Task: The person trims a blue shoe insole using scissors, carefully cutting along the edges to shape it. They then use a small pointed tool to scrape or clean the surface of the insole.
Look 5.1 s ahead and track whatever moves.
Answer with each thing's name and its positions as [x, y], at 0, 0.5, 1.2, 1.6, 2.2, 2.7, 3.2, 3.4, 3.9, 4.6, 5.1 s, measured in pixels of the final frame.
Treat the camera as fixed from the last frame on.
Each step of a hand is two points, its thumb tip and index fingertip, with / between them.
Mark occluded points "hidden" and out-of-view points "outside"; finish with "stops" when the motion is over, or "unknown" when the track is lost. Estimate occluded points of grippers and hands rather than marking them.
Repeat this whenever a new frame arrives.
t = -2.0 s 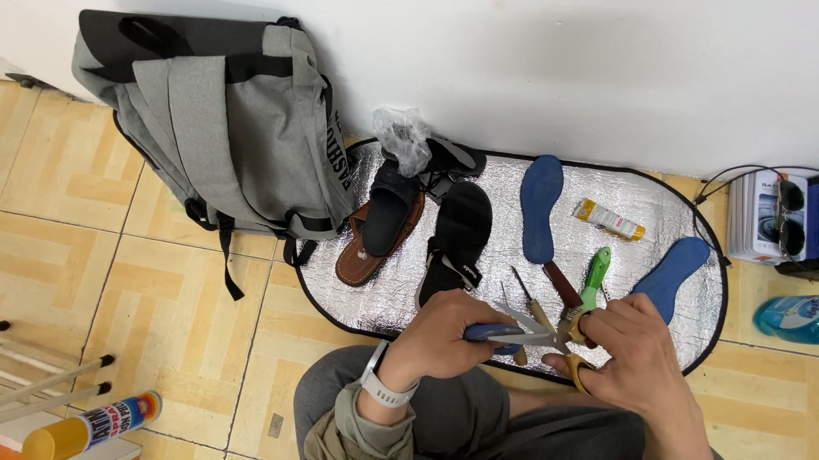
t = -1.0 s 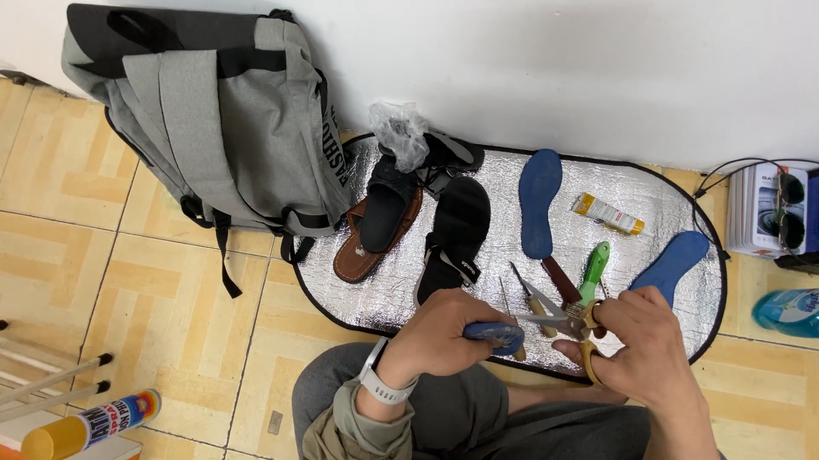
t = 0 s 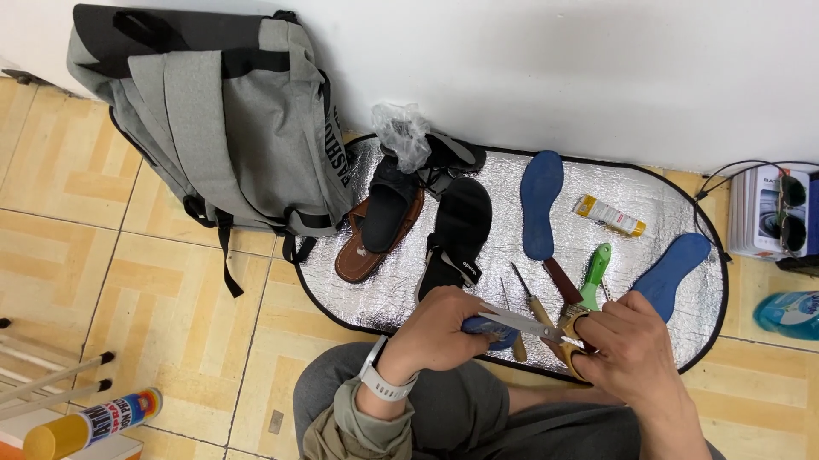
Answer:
blue insole with worn tan patch: [493, 333] [497, 333] [495, 334] [492, 345] [491, 350] [490, 347] [494, 350] stops
left hand: [486, 342]/[494, 325] [489, 347]/[511, 324] [486, 341]/[494, 327] [499, 341]/[512, 327] [497, 347]/[510, 328] [499, 344]/[510, 324] [500, 348]/[516, 329] [499, 348]/[515, 326] [506, 349]/[515, 340] [506, 351]/[511, 338] [499, 351]/[517, 326]
right hand: [579, 345]/[579, 341] [542, 350]/[577, 338] [577, 335]/[580, 330] [547, 338]/[586, 320] [553, 330]/[583, 330] [579, 335]/[584, 332] [548, 338]/[578, 334] [561, 340]/[574, 337] [535, 366]/[577, 348] [546, 349]/[583, 353] [540, 349]/[577, 337]

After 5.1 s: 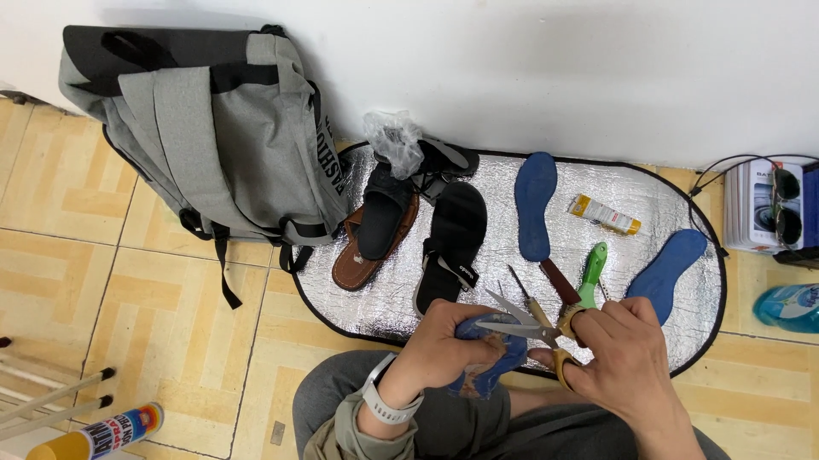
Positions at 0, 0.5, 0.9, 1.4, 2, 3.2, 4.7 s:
gold-handled scissors: [549, 333] [552, 330] [547, 331] [555, 325] [546, 331] [554, 348] [572, 323]
left hand: [493, 355]/[510, 329] [493, 351]/[506, 330] [493, 353]/[509, 330] [498, 350]/[508, 331] [499, 350]/[508, 332] [485, 363]/[500, 343] [488, 366]/[503, 347]
right hand: [535, 351]/[571, 338] [540, 335]/[572, 342] [529, 350]/[568, 336] [539, 331]/[568, 335] [533, 351]/[568, 338] [541, 365]/[575, 359] [550, 354]/[584, 330]

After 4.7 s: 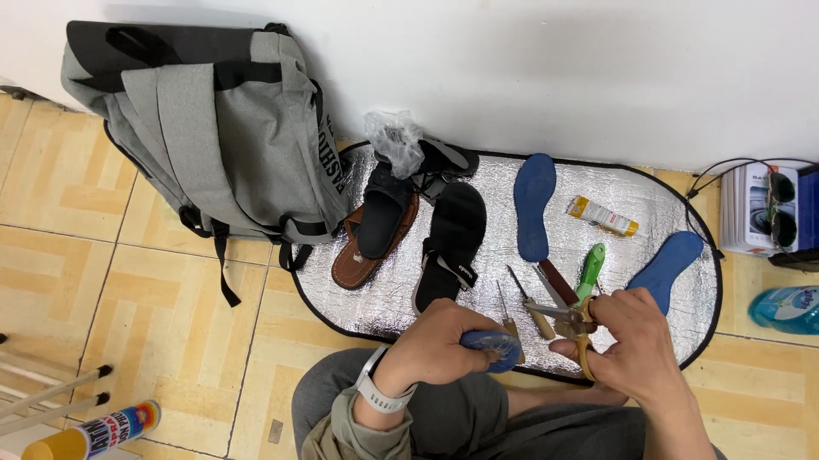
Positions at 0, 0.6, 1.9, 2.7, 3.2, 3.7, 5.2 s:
blue insole with worn tan patch: [493, 349] [492, 320] [523, 309] [497, 312] [495, 313] [498, 313] [500, 282]
gold-handled scissors: [571, 318] [574, 313] [637, 261] [596, 297] [591, 299] [597, 298] [614, 268]
left hand: [489, 360]/[503, 341] [494, 325]/[524, 311] [512, 336]/[536, 282] [487, 337]/[507, 296] [485, 337]/[508, 301] [484, 337]/[505, 294] [512, 312]/[511, 258]
right hand: [549, 349]/[582, 326] [538, 325]/[555, 301] [604, 281]/[637, 272] [608, 298]/[633, 299] [601, 301]/[625, 309] [613, 305]/[627, 306] [587, 274]/[615, 304]

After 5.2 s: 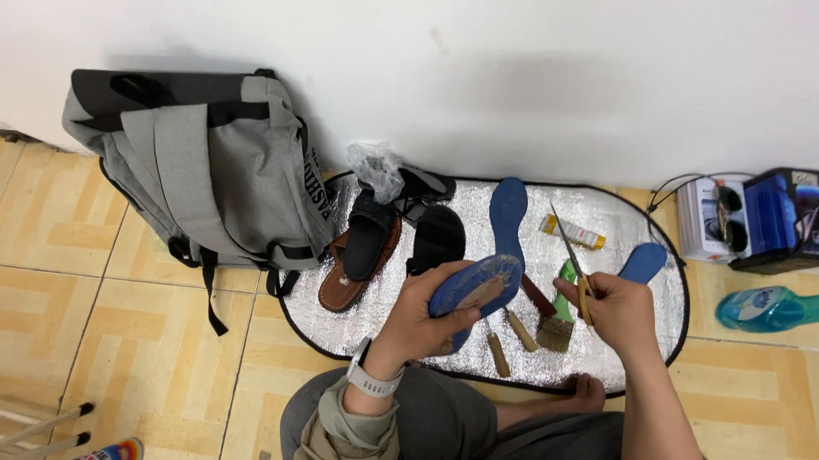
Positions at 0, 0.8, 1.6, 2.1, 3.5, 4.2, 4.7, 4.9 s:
blue insole with worn tan patch: [473, 291] [470, 290] [407, 268] [464, 313] [482, 325] stops
gold-handled scissors: [580, 277] [571, 280] [573, 305] [554, 303] [545, 324] [560, 322] [552, 324] [562, 317]
left hand: [485, 319]/[482, 269] [484, 308]/[480, 265] [412, 270]/[403, 241] [468, 318]/[473, 279] [484, 335]/[486, 304] [483, 336]/[487, 301] [487, 340]/[493, 306] [486, 340]/[493, 305]
right hand: [556, 284]/[584, 312] [546, 293]/[569, 318] [562, 324]/[594, 332] [530, 330]/[562, 317] [518, 355]/[542, 340] [533, 353]/[547, 318] [520, 358]/[555, 345] [540, 338]/[563, 337]

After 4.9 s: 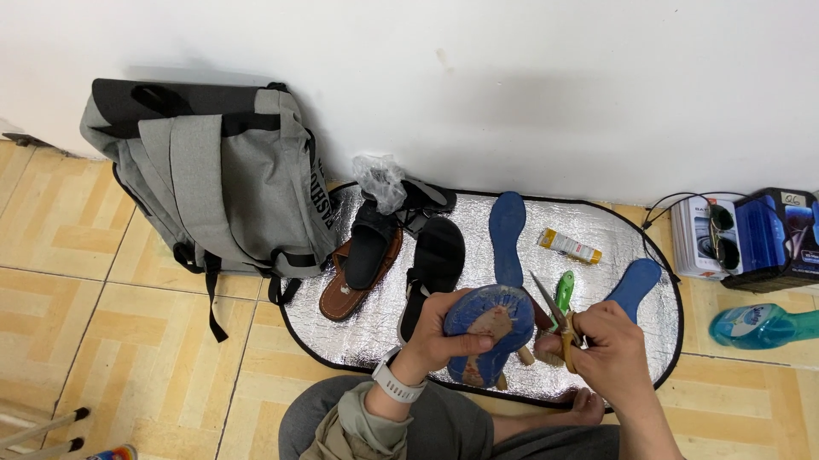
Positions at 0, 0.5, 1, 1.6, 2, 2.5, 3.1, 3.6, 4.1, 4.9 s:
blue insole with worn tan patch: [486, 335] [490, 340] [483, 343] [482, 343] [482, 342] [483, 342] [485, 340] [483, 341] [483, 341] [470, 354]
gold-handled scissors: [563, 326] [557, 324] [554, 325] [558, 322] [573, 321] [557, 322] [571, 315] [557, 321] [574, 313] [558, 332]
left hand: [489, 346]/[496, 312] [490, 357]/[502, 314] [483, 355]/[498, 318] [484, 355]/[495, 326] [484, 353]/[495, 323] [484, 353]/[499, 319] [486, 352]/[495, 320] [487, 354]/[497, 316] [485, 352]/[494, 319] [467, 359]/[487, 330]
right hand: [542, 347]/[564, 346] [535, 349]/[575, 338] [542, 338]/[577, 343] [560, 329]/[582, 335] [562, 325]/[587, 338] [542, 335]/[577, 335] [543, 346]/[576, 323] [535, 341]/[575, 339] [545, 333]/[588, 326] [536, 349]/[572, 337]

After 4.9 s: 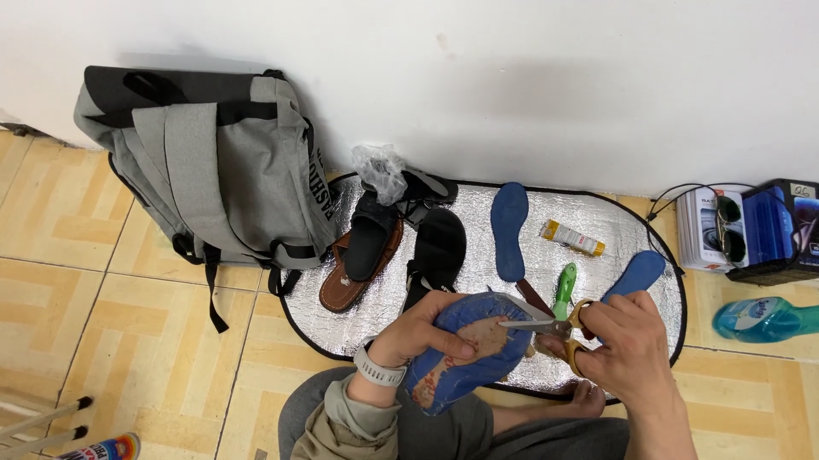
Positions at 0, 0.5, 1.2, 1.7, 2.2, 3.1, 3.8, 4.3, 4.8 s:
blue insole with worn tan patch: [471, 349] [470, 348] [478, 340] [485, 331] [487, 330] [484, 336] stops
left hand: [468, 354]/[488, 324] [469, 354]/[487, 326] [478, 349]/[488, 322] [486, 356]/[495, 307] [487, 353]/[499, 306] [477, 361]/[498, 317] stops
right hand: [538, 343]/[575, 331] [536, 336]/[573, 331] [539, 333]/[574, 310] [544, 328]/[577, 333] [545, 334]/[583, 328] [550, 340]/[587, 326] [546, 339]/[578, 337] [551, 345]/[584, 331] [582, 341]/[582, 330]

